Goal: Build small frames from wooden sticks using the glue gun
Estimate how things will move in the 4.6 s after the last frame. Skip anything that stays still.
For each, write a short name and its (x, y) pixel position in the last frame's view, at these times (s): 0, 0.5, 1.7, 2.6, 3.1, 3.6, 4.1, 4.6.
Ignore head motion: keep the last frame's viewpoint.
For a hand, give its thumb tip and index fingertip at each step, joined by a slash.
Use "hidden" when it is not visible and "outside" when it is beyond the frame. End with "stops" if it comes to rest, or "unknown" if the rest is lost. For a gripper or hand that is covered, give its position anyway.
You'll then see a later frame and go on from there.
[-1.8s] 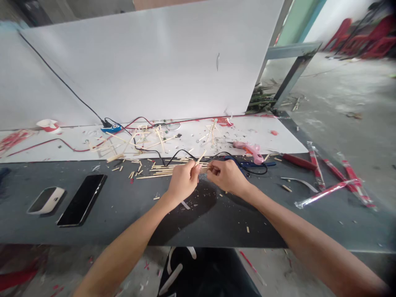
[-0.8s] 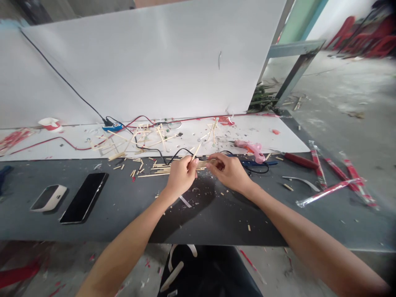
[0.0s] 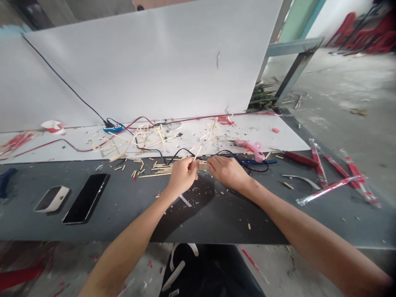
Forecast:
single wooden stick: (197, 154) (194, 152) (197, 161) (198, 160) (200, 167) (198, 156) (194, 150) (205, 173)
flat panel of joined wooden sticks: (204, 166) (205, 164) (203, 177) (201, 173) (204, 179) (208, 170) (205, 176) (207, 180)
left hand: (199, 160)/(194, 175) (197, 158)/(192, 172) (201, 164)/(191, 176) (197, 165)/(190, 177) (198, 169)/(192, 179) (200, 161)/(194, 173) (195, 156)/(193, 165) (201, 177)/(197, 184)
right hand: (210, 165)/(209, 167) (219, 155)/(219, 162) (208, 174)/(205, 178) (206, 170)/(206, 172) (208, 166)/(207, 169) (216, 160)/(216, 160) (208, 178)/(208, 174) (214, 180)/(212, 181)

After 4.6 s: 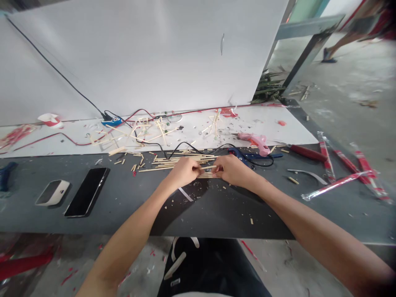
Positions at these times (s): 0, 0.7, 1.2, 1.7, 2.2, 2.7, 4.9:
pink glue gun: (256, 142) (258, 141) (282, 105) (230, 156) (223, 161) stops
single wooden stick: (207, 167) (194, 146) (189, 142) (189, 148) (199, 161) (196, 153) (195, 155)
left hand: (202, 171)/(198, 178) (196, 150)/(200, 146) (190, 142)/(192, 144) (188, 153)/(190, 157) (198, 167)/(198, 169) (201, 156)/(200, 162) (202, 157)/(203, 161)
right hand: (216, 174)/(214, 176) (257, 144)/(267, 151) (275, 119)/(279, 117) (230, 162)/(239, 168) (221, 168)/(239, 175) stops

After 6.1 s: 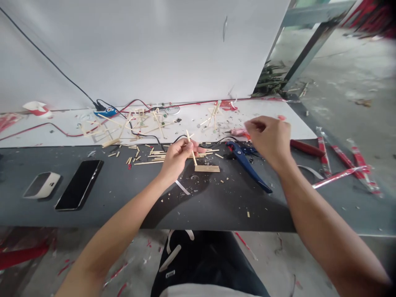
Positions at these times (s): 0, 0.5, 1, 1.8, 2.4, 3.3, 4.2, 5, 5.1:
single wooden stick: (192, 148) (215, 151) (218, 151) (218, 151) (217, 153) (227, 151) (209, 160) stops
left hand: (196, 142)/(197, 147) (213, 160)/(212, 163) (211, 161)/(213, 166) (208, 163)/(213, 167) (211, 164)/(211, 171) (190, 153)/(190, 156) (182, 148)/(179, 156) (184, 150)/(182, 158) (184, 150)/(183, 157)
right hand: (247, 125)/(246, 126) (217, 140)/(218, 147) (224, 130)/(226, 144) (225, 131)/(226, 145) (223, 133)/(224, 145) (231, 127)/(227, 138) (210, 151)/(211, 158) (209, 156)/(210, 162) (209, 156)/(210, 163)

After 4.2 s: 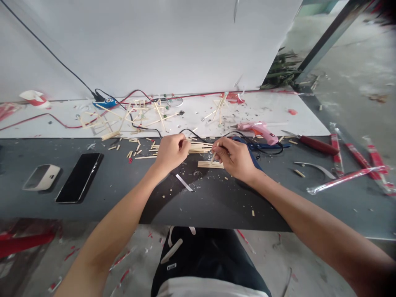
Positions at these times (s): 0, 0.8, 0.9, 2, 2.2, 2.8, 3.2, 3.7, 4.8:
left hand: (185, 142)/(182, 151) (187, 145)/(185, 153) (187, 145)/(186, 152) (184, 137)/(180, 150) (181, 135)/(177, 146) (120, 125)/(125, 130) (101, 132)/(104, 133) (131, 135)/(123, 124) (147, 158)/(152, 155)
right hand: (216, 146)/(216, 154) (214, 152)/(215, 158) (214, 151)/(215, 159) (235, 134)/(237, 128) (237, 129)/(238, 128) (252, 120)/(251, 121) (265, 113)/(261, 120) (281, 111)/(282, 125) (251, 176)/(258, 189)

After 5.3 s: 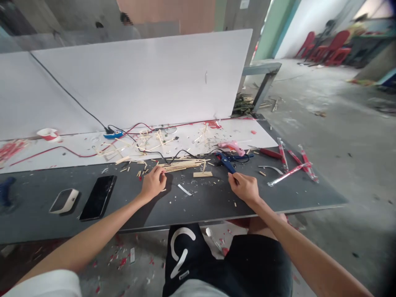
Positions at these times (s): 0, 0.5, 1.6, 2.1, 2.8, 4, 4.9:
left hand: (163, 175)/(165, 175) (165, 173)/(166, 174) (162, 171)/(165, 169) (157, 173)/(161, 169) (196, 181)/(199, 176) (196, 180)/(196, 179) (192, 179)/(194, 180)
right hand: (230, 176)/(236, 186) (230, 175)/(235, 185) (211, 157)/(206, 156) (227, 171)/(225, 169) (212, 176)/(208, 170) (213, 177)/(207, 172) (213, 168)/(210, 168)

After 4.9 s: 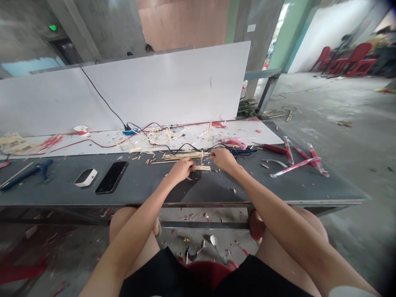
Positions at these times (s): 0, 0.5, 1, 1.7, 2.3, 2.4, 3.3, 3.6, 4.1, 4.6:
right hand: (214, 157)/(211, 158) (232, 138)/(230, 140) (228, 146)/(225, 147) (220, 159)/(223, 155) (220, 157)/(219, 155) (222, 156)/(219, 154) (230, 141)/(234, 147) (230, 144)/(231, 146) (228, 146)/(231, 150) unknown

